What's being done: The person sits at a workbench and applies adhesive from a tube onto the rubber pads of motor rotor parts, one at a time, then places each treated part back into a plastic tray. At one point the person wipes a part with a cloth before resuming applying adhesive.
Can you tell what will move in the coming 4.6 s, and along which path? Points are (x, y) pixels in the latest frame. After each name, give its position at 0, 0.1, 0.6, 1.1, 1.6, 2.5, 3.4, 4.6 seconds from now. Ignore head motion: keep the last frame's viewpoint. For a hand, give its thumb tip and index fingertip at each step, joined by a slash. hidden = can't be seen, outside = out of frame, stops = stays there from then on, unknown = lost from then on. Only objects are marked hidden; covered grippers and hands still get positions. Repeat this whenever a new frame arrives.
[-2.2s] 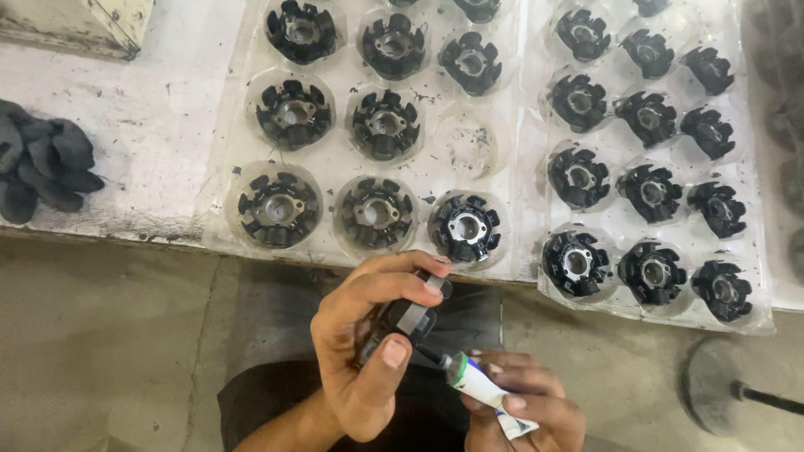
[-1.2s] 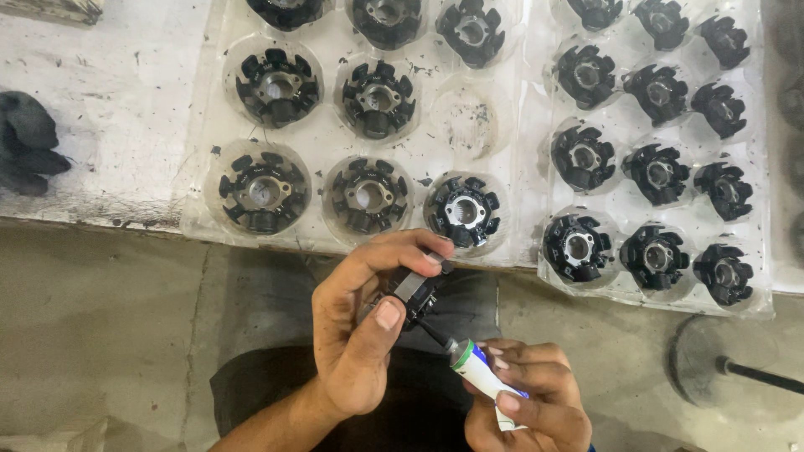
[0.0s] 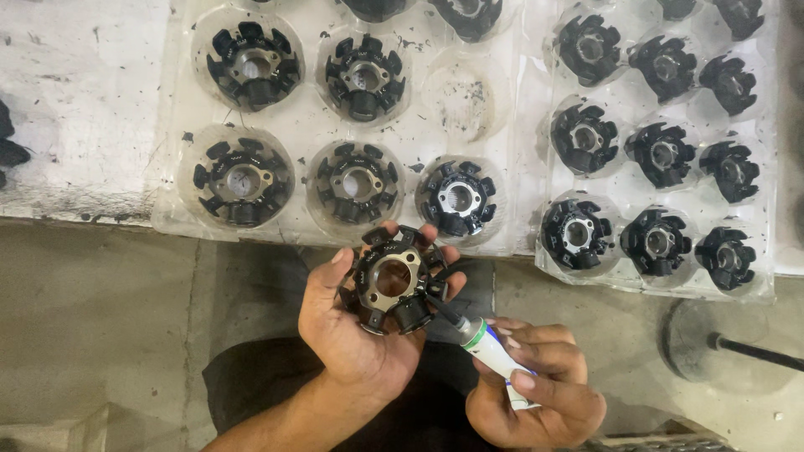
white adhesive tube: (495, 353) (493, 353) (497, 338) (526, 352) (525, 337) (492, 339) (467, 362) (490, 353)
black rotor with metal hub: (394, 279) (395, 279) (388, 259) (462, 94) stops
black rotor with metal hub: outside outside outside outside outside (295, 227) (373, 299) (371, 283)
left hand: (337, 251)/(392, 230) (338, 251)/(394, 230) (329, 222)/(387, 207) (472, 41)/(466, 50) outside (242, 273)/(281, 159) (377, 315)/(397, 266) (317, 272)/(366, 222)
right hand: (478, 343)/(531, 367) (478, 343)/(530, 365) (484, 337)/(539, 349) (519, 358)/(569, 365) (516, 341)/(560, 345) (481, 347)/(527, 348) (460, 364)/(496, 378) (472, 347)/(532, 370)

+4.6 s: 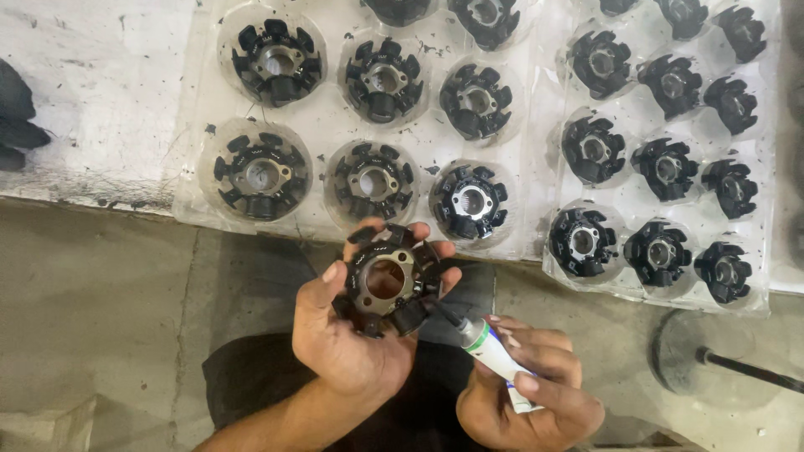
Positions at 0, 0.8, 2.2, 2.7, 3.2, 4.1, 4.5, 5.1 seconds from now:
white adhesive tube: (496, 355) (485, 355) (475, 342) (500, 337) (491, 342) (473, 376) (479, 375) (484, 373)
black rotor with metal hub: (387, 280) (392, 280) outside stops
black rotor with metal hub: hidden hidden hidden outside (339, 204) (376, 291) (382, 279) (383, 267)
left hand: (331, 269)/(380, 221) (339, 257)/(392, 234) unknown
right hand: (478, 349)/(538, 373) (472, 346)/(518, 364) (464, 346)/(507, 351) (489, 346)/(528, 348) (484, 348)/(524, 353) (449, 372)/(506, 394) (458, 374)/(512, 397) (471, 372)/(522, 393)

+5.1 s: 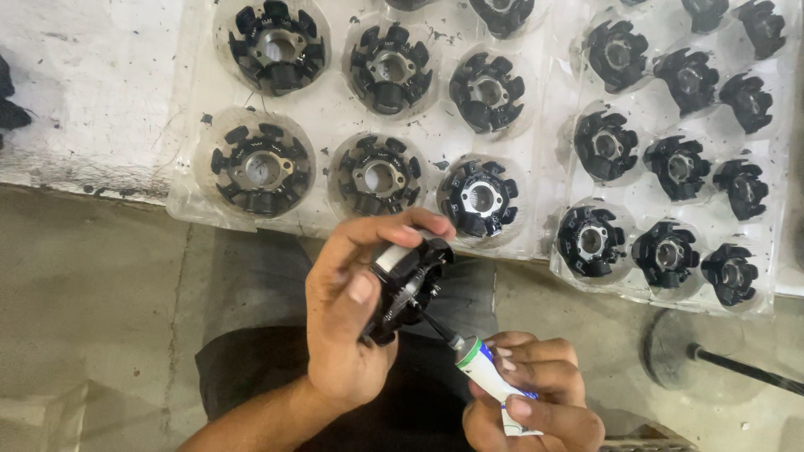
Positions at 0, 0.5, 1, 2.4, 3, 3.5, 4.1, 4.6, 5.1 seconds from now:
white adhesive tube: (487, 374) (505, 365) (502, 362) (543, 320) (516, 330) (534, 323) (491, 335) (489, 366) (491, 372)
black rotor with metal hub: (406, 286) (419, 274) (424, 273) outside outside stops
black rotor with metal hub: outside outside outside outside outside (455, 251) (465, 270) (455, 304) (451, 299)
left hand: (361, 276)/(407, 244) (342, 254)/(404, 221) (347, 251)/(407, 225) outside outside (441, 269)/(422, 246) (388, 284)/(441, 206) (435, 322)/(455, 271) (424, 297)/(459, 264)
right hand: (473, 372)/(527, 397) (497, 364)/(551, 386) (493, 363)/(545, 385) (539, 320)/(570, 328) (506, 335)/(539, 342) (517, 329)/(561, 335) (479, 339)/(521, 341) (473, 360)/(526, 385) (478, 375)/(529, 397)

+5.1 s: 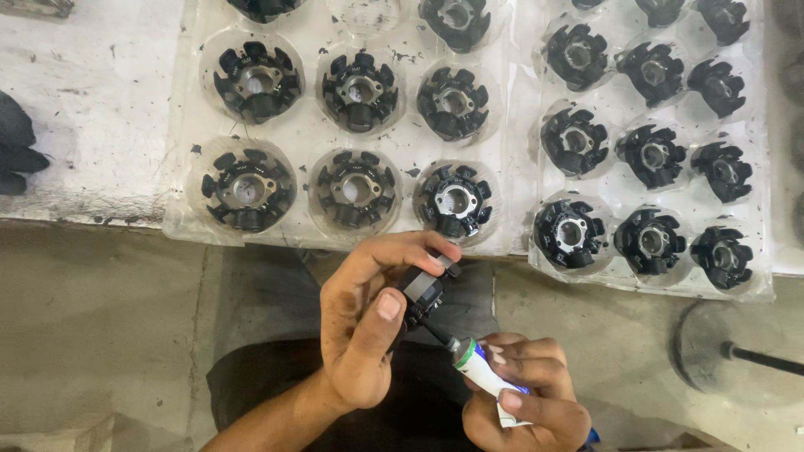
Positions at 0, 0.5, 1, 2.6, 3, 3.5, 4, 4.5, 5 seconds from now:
white adhesive tube: (482, 373) (490, 376) (508, 366) (504, 345) (486, 338) (504, 324) (478, 342) (475, 372) (473, 369)
black rotor with metal hub: (415, 295) (407, 293) (406, 291) (370, 5) stops
black rotor with metal hub: hidden hidden hidden hidden outside (401, 35) (336, 243) (348, 303) (353, 295)
left hand: (394, 296)/(429, 265) (372, 284)/(416, 260) (352, 267)/(402, 238) outside outside (373, 23)/(384, 25) (274, 281)/(330, 170) (374, 328)/(394, 269) (382, 310)/(405, 261)
right hand: (474, 378)/(518, 394) (476, 374)/(530, 393) (496, 355)/(552, 383) (491, 345)/(536, 357) (475, 342)/(516, 347) (486, 326)/(530, 335) (464, 344)/(511, 351) (459, 365)/(515, 386) (463, 369)/(506, 387)

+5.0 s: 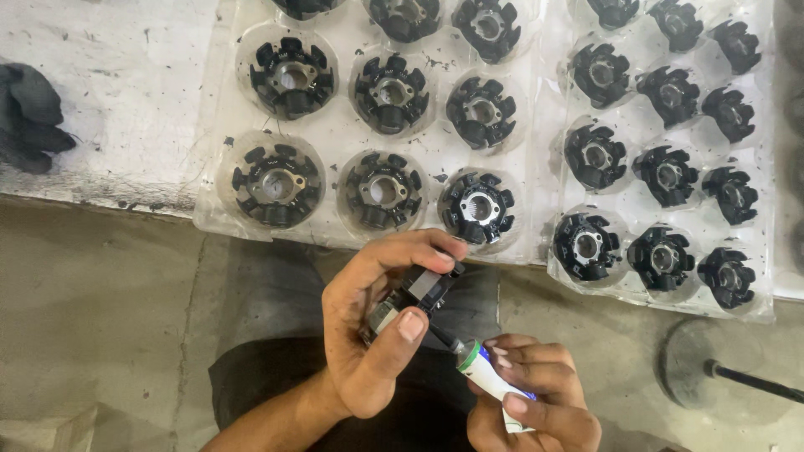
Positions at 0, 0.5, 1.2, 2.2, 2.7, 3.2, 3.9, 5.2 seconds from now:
white adhesive tube: (487, 377) (490, 374) (504, 369) (535, 367) (478, 355) (478, 358) (558, 344) (509, 357)
black rotor with metal hub: (412, 299) (411, 287) (415, 293) (395, 199) hidden hidden outside outside
black rotor with metal hub: (486, 28) (486, 28) (486, 28) (486, 28) (486, 28) (486, 28) (505, 115) (459, 279)
left hand: (416, 314)/(436, 267) (410, 302)/(432, 260) (359, 273)/(414, 245) (336, 154)/(394, 154) unknown
right hand: (475, 376)/(522, 396) (482, 373)/(526, 393) (487, 367)/(544, 388) (524, 369)/(577, 384) (470, 358)/(512, 362) (465, 368)/(508, 367) (551, 348)/(585, 354) (494, 351)/(544, 370)

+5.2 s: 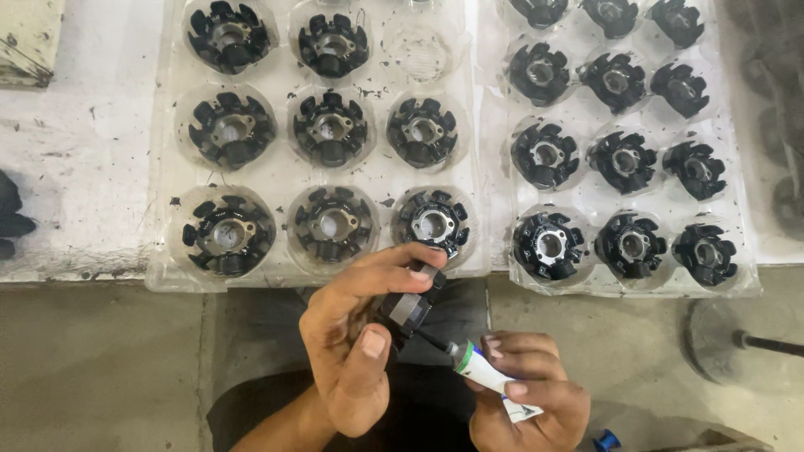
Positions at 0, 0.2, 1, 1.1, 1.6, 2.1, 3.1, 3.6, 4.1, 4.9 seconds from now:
white adhesive tube: (486, 373) (481, 376) (486, 375) (488, 377) (502, 364) (499, 368) (520, 353) (495, 345) (524, 348) (476, 362)
black rotor with metal hub: (404, 308) (406, 305) (405, 299) (404, 300) (393, 295) (401, 301) (392, 117) (421, 52) stops
black rotor with metal hub: hidden hidden hidden hidden hidden hidden hidden hidden outside (359, 272)
left hand: (378, 329)/(412, 285) (383, 323)/(417, 282) (383, 304)/(414, 274) (381, 302)/(412, 273) (339, 282)/(382, 241) (355, 281)/(399, 251) (354, 76)/(382, 85) outside outside (299, 289)/(360, 213)
right hand: (471, 368)/(521, 381) (470, 366)/(511, 385) (486, 376)/(517, 384) (486, 377)/(518, 385) (479, 358)/(538, 374) (481, 353)/(533, 375) (504, 353)/(552, 360) (483, 345)/(524, 353) (515, 345)/(551, 359) (465, 368)/(508, 365)

